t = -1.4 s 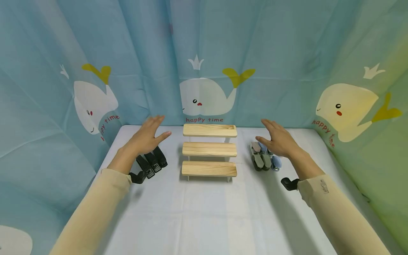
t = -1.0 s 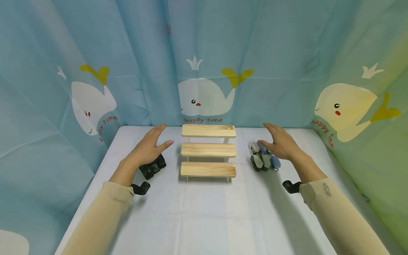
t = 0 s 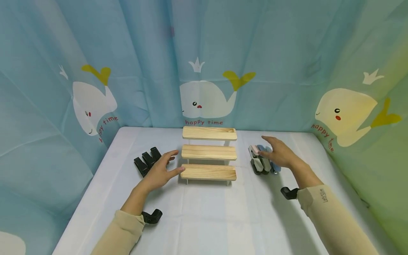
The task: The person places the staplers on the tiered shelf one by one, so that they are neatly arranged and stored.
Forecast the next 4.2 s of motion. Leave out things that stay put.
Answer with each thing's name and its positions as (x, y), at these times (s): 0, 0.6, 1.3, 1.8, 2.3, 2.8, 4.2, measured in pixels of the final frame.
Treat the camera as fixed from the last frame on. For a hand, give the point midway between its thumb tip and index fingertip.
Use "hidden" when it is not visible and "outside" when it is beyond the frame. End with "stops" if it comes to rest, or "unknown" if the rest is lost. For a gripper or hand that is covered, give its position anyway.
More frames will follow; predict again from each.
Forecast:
left hand: (189, 159) (195, 170) stops
right hand: (268, 144) (265, 148) (262, 148) (260, 149) (260, 150) (259, 150) (257, 147)

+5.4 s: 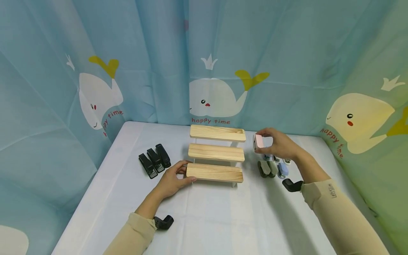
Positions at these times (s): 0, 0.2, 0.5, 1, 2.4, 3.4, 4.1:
small pink stapler: (258, 142) (258, 140) (258, 135) (256, 129) (236, 123) (219, 123) (210, 123)
right hand: (263, 143) (263, 140) (264, 136) (261, 129) (242, 123) (224, 123) (215, 124)

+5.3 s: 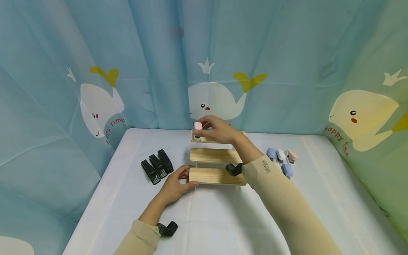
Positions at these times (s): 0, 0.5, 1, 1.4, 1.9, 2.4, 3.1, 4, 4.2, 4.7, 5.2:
right hand: (203, 128) (202, 129) (202, 130) (202, 130) (207, 129) (215, 130) (225, 129) (239, 129) (242, 130) (253, 133) (262, 139)

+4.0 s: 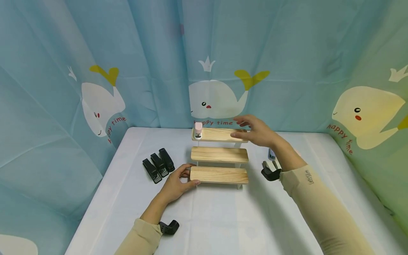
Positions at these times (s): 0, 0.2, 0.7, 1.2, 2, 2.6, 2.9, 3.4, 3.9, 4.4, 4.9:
right hand: (241, 127) (244, 128) (254, 132) (264, 138) (271, 151) (275, 162) (275, 166) stops

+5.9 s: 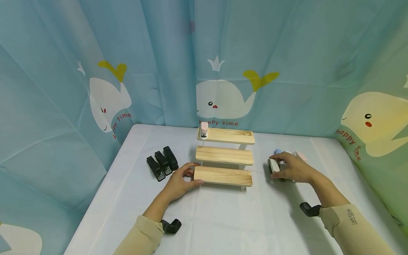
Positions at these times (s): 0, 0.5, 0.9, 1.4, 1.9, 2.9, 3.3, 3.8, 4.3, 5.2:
small off-white and dark green stapler: (273, 166) (273, 159) (273, 154) (269, 147) (266, 142) (259, 132) (253, 130) (244, 130) (236, 128) (221, 127)
right hand: (278, 166) (277, 159) (277, 154) (273, 147) (271, 142) (264, 132) (258, 131) (249, 130) (241, 129) (226, 127)

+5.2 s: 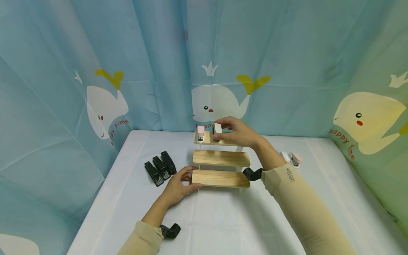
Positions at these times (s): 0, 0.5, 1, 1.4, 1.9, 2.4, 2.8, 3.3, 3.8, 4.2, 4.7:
right hand: (222, 130) (218, 131) (215, 131) (215, 132) (214, 132) (214, 133) (213, 133) (214, 133) (213, 133) (214, 132) (222, 133)

